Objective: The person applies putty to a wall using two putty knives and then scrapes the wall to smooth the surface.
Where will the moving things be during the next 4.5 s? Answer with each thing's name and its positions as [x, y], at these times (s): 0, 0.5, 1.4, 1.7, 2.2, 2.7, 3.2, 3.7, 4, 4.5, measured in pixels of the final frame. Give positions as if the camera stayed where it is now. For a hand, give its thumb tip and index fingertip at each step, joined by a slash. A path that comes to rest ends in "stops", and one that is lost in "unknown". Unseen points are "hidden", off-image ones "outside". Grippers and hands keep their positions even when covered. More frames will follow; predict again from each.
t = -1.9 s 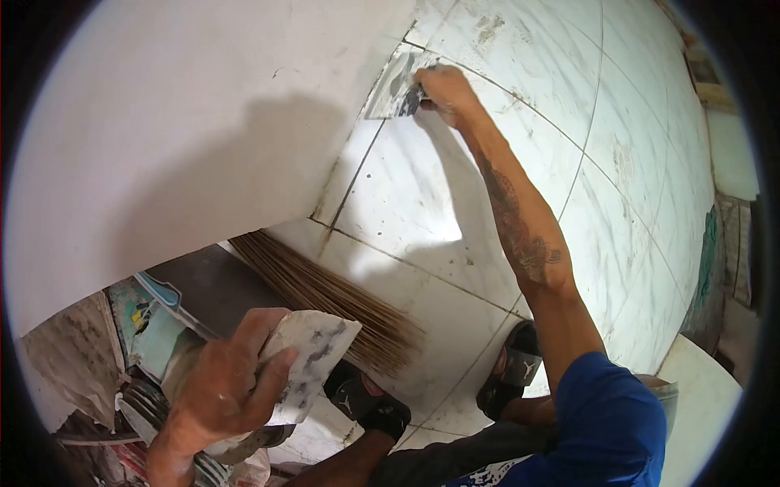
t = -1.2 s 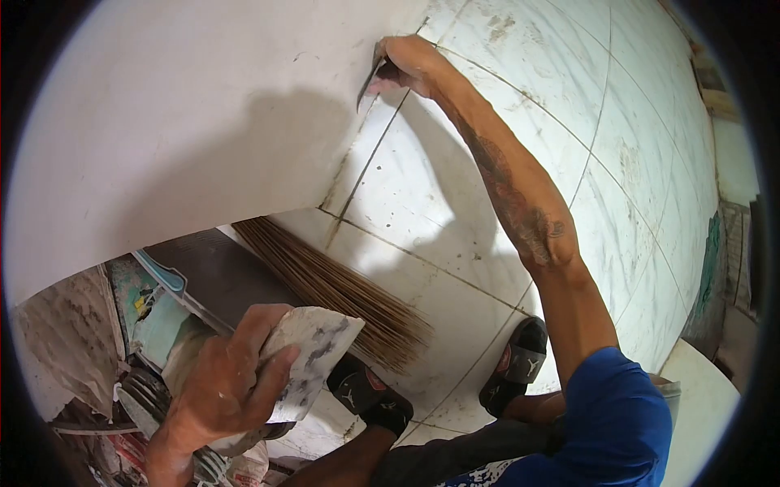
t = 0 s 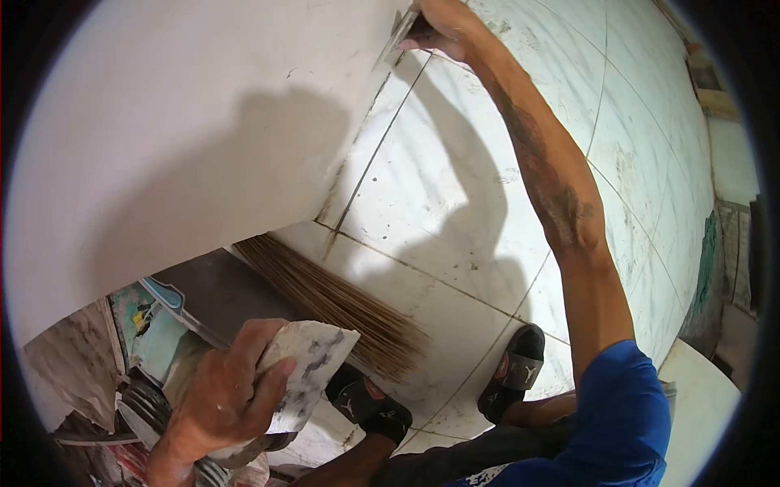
putty knife with black handle: [401, 34] [424, 48] [421, 60] [398, 69] [423, 69] [383, 72] [413, 90] [390, 57] [427, 71] [408, 65]
wide putty-covered scraper blade: [305, 371] [305, 367] [323, 370] [312, 385] [318, 384] [312, 392] [328, 389] [313, 390] stops
left hand: [282, 369]/[278, 334] [287, 365]/[279, 328] [303, 367]/[298, 328] [295, 381]/[291, 346] [303, 382]/[298, 347] [297, 390]/[293, 357] [310, 387]/[303, 348] [294, 389]/[289, 350] stops
right hand: [413, 10]/[401, 18] [436, 32]/[426, 36] [437, 36]/[427, 42] [399, 49]/[390, 56] [438, 48]/[428, 55] [386, 49]/[380, 61] [430, 80]/[426, 87] [398, 39]/[399, 49] [440, 57]/[436, 63] [420, 48]/[421, 57]

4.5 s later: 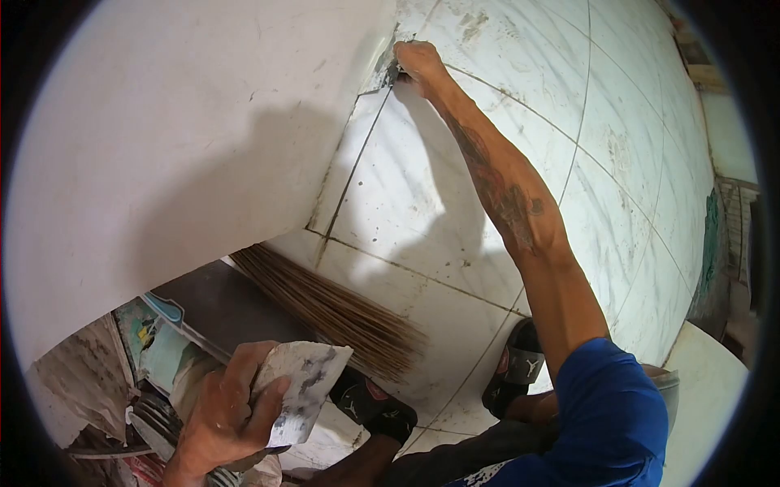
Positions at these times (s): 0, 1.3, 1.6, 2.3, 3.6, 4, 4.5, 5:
putty knife with black handle: [383, 67] [383, 115] [371, 164] [336, 418] [378, 68] [360, 40] [384, 97] [339, 99]
wide putty-covered scraper blade: [299, 388] [302, 362] [285, 372] [253, 365] [265, 383] [269, 394] [272, 388] [277, 395]
left hand: [279, 387]/[271, 354] [275, 333]/[273, 306] [251, 340]/[254, 316] [206, 341]/[233, 321] [235, 359]/[236, 334] [237, 371]/[238, 341] [241, 366]/[240, 335] [246, 374]/[244, 344]
right hand: [394, 49]/[396, 57] [399, 114]/[396, 116] [395, 149]/[384, 151] [392, 465]/[334, 403] [379, 51]/[370, 57] [364, 17]/[356, 27] [392, 74]/[380, 81] [346, 50]/[341, 60]

